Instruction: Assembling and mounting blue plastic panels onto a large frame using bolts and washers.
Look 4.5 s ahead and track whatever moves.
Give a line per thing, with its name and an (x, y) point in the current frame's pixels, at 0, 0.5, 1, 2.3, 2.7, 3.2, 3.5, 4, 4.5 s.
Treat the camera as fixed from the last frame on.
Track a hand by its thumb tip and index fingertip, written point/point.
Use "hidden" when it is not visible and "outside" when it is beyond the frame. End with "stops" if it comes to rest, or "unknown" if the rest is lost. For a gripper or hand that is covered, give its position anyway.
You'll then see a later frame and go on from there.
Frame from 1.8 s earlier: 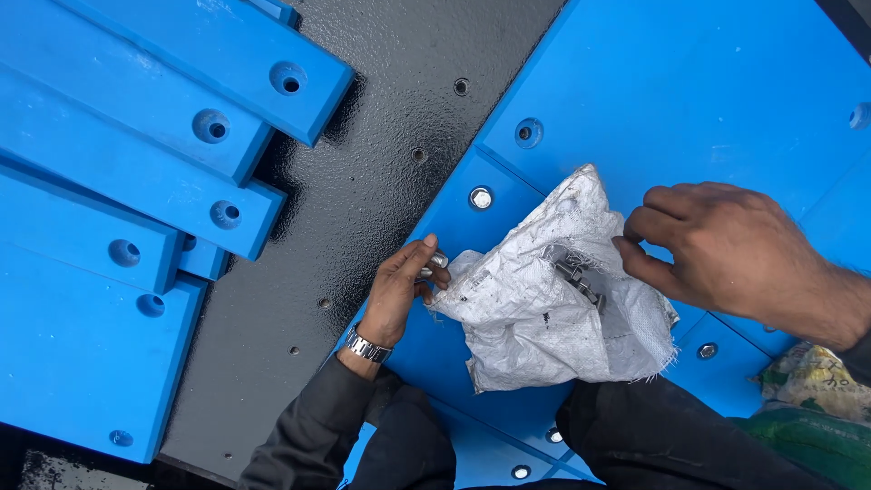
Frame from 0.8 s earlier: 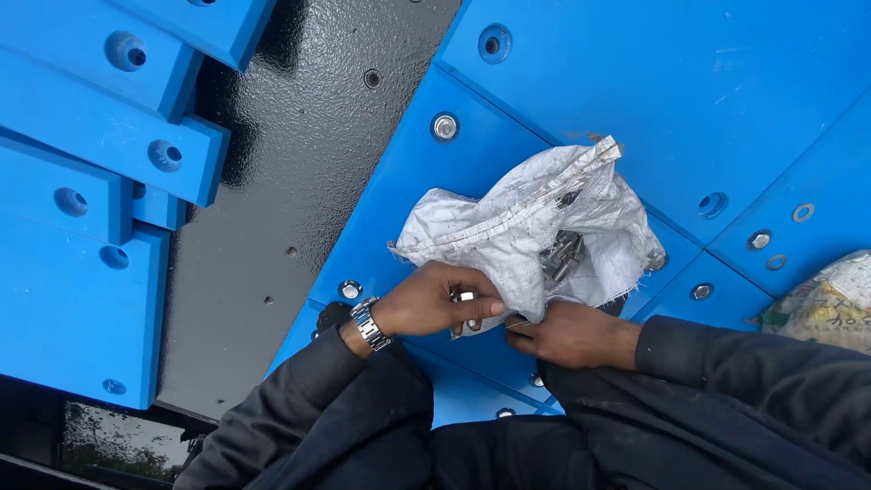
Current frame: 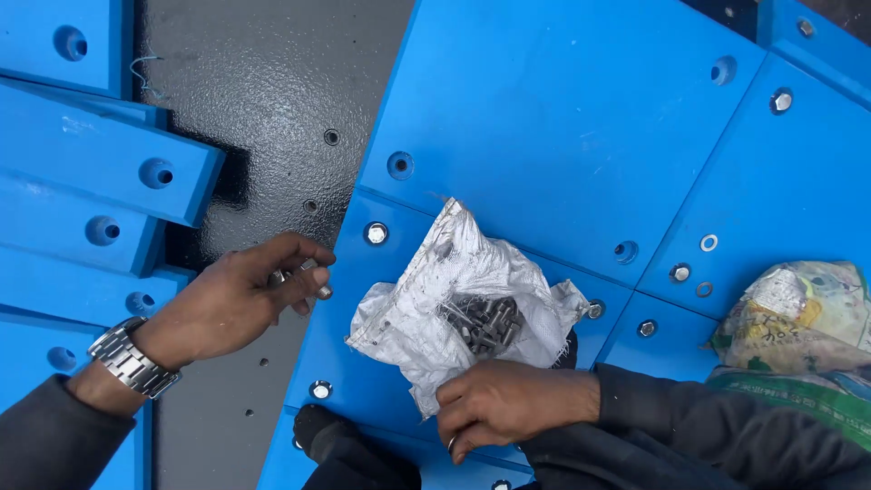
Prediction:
steel hex bolt: (280, 278) (325, 204) (504, 220) (620, 206) (616, 208) stops
steel hex bolt: (318, 289) (406, 171) (582, 164) (556, 152) stops
flat steel washer: (452, 444) (617, 183) (673, 145) hidden hidden hidden hidden hidden hidden
left hand: (330, 272)/(337, 256) (409, 173)/(410, 152) (566, 147)/(573, 164) (548, 130)/(557, 158) stops
right hand: (464, 463)/(457, 442) (607, 194)/(612, 189) (565, 226)/(581, 197) (652, 188)/(667, 173) (644, 189)/(659, 173) (649, 189)/(659, 178) (646, 194)/(655, 178) (644, 187)/(665, 182) (646, 191)/(665, 192)

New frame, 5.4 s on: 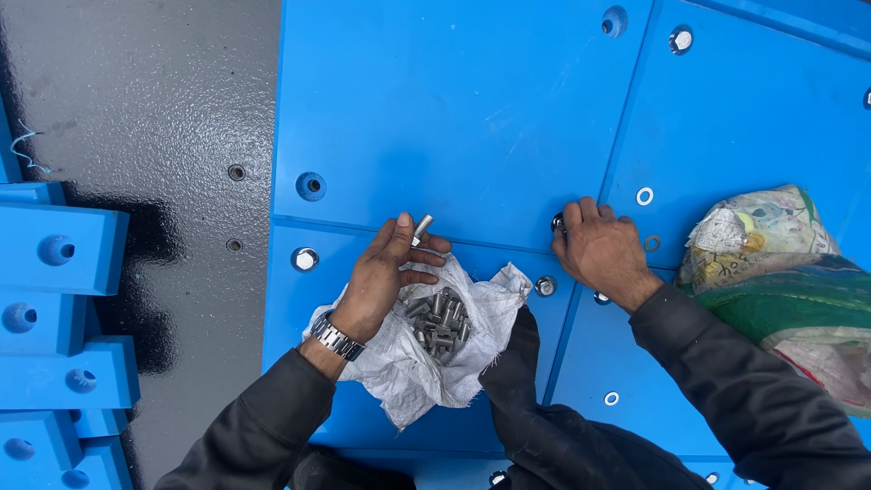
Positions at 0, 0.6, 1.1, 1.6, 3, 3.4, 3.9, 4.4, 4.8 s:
steel hex bolt: (559, 222) (555, 224) (496, 259) stops
steel hex bolt: (422, 229) (421, 231) (427, 221) (289, 191) (254, 119) (293, 35) (303, 34) (305, 35) (291, 32)
shiny steel washer: (644, 196) (644, 196) (644, 196) (550, 131) (314, 47) (314, 47) hidden hidden hidden
left hand: (402, 217)/(430, 233) (402, 217)/(430, 232) (411, 221)/(427, 238) (274, 192)/(298, 206) (249, 125)/(253, 136) (286, 45)/(282, 15) (300, 38)/(294, 37) (305, 31)/(289, 39) (295, 43)/(291, 24)
right hand: (555, 230)/(577, 228) (556, 232)/(578, 227) (600, 227)/(621, 224) (542, 173)/(590, 141) (360, 61)/(388, 6) (359, 58)/(387, 1) stops

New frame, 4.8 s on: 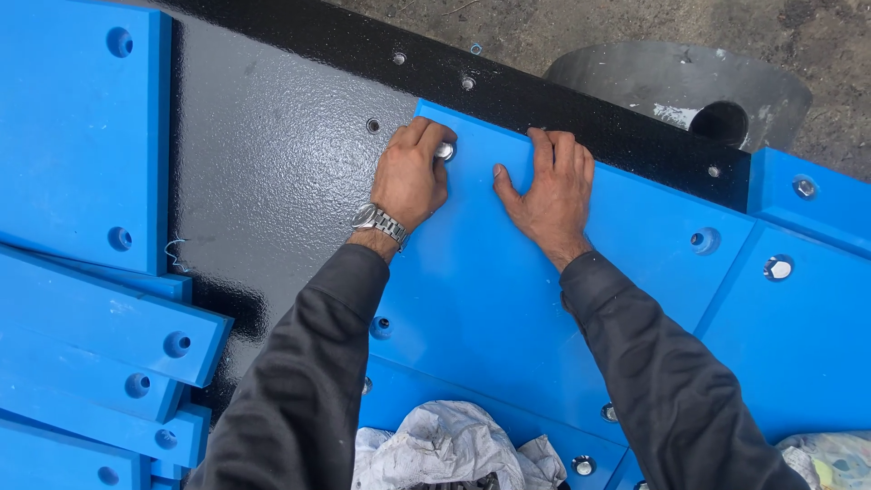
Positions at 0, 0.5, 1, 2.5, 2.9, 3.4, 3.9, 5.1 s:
steel hex bolt: (444, 150) (445, 148) (440, 148) (436, 148) hidden hidden hidden (507, 201)
left hand: (444, 159)/(446, 143) (436, 156)/(438, 140) (440, 159)/(437, 135) (425, 178)/(433, 166) (474, 418)/(467, 404) (501, 426)/(523, 406) (511, 459)/(522, 441) (416, 350)/(420, 329)
right hand: (498, 172)/(532, 132) (495, 171)/(529, 131) (495, 172)/(527, 132) (476, 151)/(505, 106) (587, 265)/(593, 246) (708, 375)/(724, 361) (705, 424)/(721, 415) (467, 341)/(463, 332)

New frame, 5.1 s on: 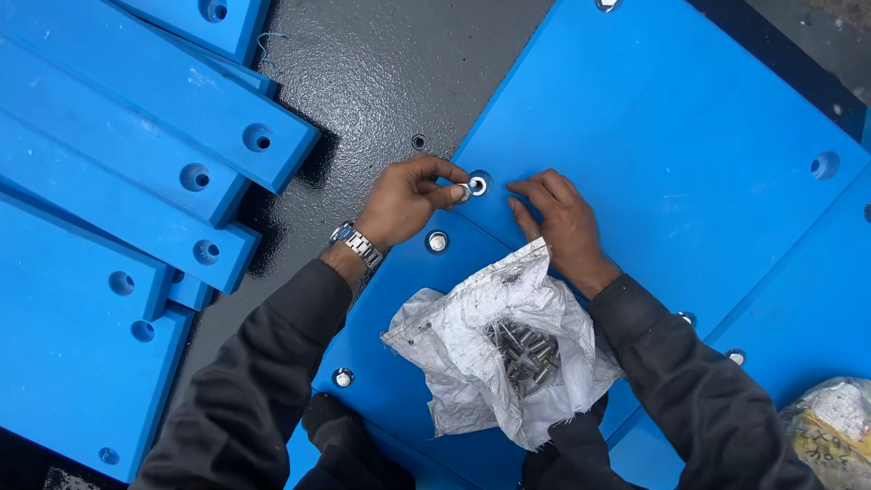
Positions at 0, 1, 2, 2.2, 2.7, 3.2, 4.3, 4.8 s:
steel hex bolt: (463, 191) (480, 181) hidden hidden (477, 178) (471, 175) (479, 171) (478, 192)
left hand: (462, 196)/(467, 180) (481, 190)/(473, 178) (464, 188)/(478, 179) (465, 190)/(477, 174) (470, 189)/(475, 170) (466, 191)/(475, 173) (472, 185)/(470, 167) (468, 193)/(470, 179)
right hand: (512, 208)/(510, 195) (539, 222)/(544, 214) (535, 220)/(540, 211) (535, 220)/(540, 212) (536, 218)/(540, 210) (537, 217)/(542, 210) (535, 316)/(528, 291) (539, 343)/(531, 323)

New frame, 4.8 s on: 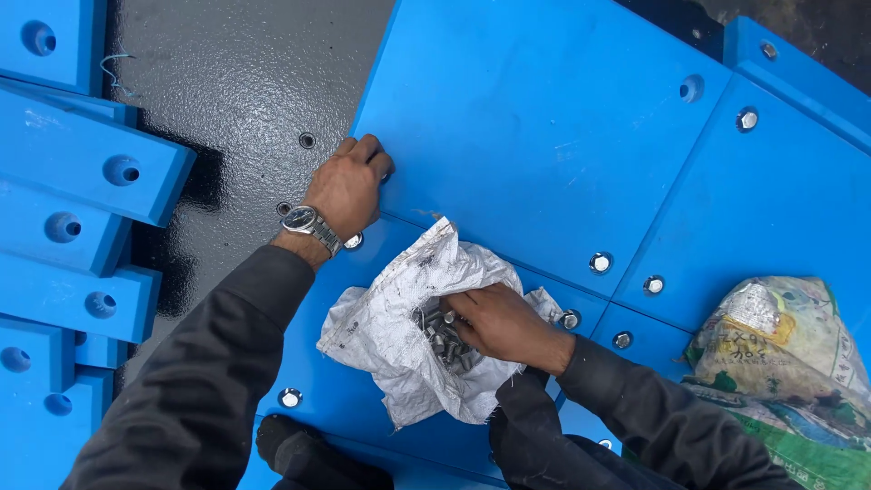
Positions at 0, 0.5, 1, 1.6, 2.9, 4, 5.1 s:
white woven sack of bolts: (433, 327) (455, 301) (439, 278) (447, 277) (406, 302) stops
steel hex bolt: (384, 176) (392, 165) (378, 150) (391, 157) hidden (355, 165) (357, 161)
steel hex bolt: hidden hidden hidden hidden (655, 35) (650, 47) (655, 54)
left hand: (376, 178)/(377, 163) (404, 177)/(400, 161) (431, 224)/(420, 192) (392, 169)/(379, 149) (355, 170)/(351, 157) (360, 174)/(355, 156) (359, 171)/(357, 152)
right hand: (460, 324)/(451, 305) (479, 395)/(465, 369) (446, 373)/(443, 363) (472, 399)/(469, 381) (649, 46)/(666, 24) (654, 57)/(653, 43) (654, 54)/(677, 55)

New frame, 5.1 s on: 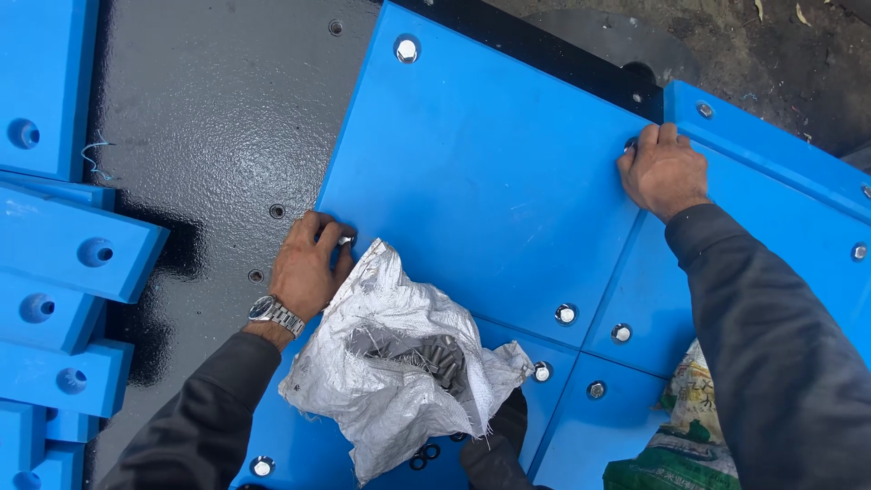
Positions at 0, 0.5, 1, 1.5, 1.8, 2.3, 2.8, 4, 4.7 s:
white woven sack of bolts: (400, 361) (400, 361) (400, 361) (400, 361) (400, 361) (400, 361) (400, 361) (400, 361) (379, 274)
steel hex bolt: (346, 238) (360, 251) (330, 240) (330, 240) (330, 240) (330, 240) hidden hidden hidden
steel hex bolt: (630, 146) (643, 196) (654, 238) (632, 206) (614, 180) (614, 180) (614, 180) hidden hidden
narrow blue plastic panel: (54, 238) (54, 238) outside outside (247, 153) (466, 140) (477, 145) (609, 170) (609, 170)
left hand: (346, 252)/(346, 234) (351, 266)/(352, 244) (133, 289)/(162, 193) (116, 267)/(147, 162) (399, 217)/(401, 106) (478, 207)/(510, 124) (418, 178)/(463, 108) (363, 241)/(385, 208) (390, 437)/(396, 422)

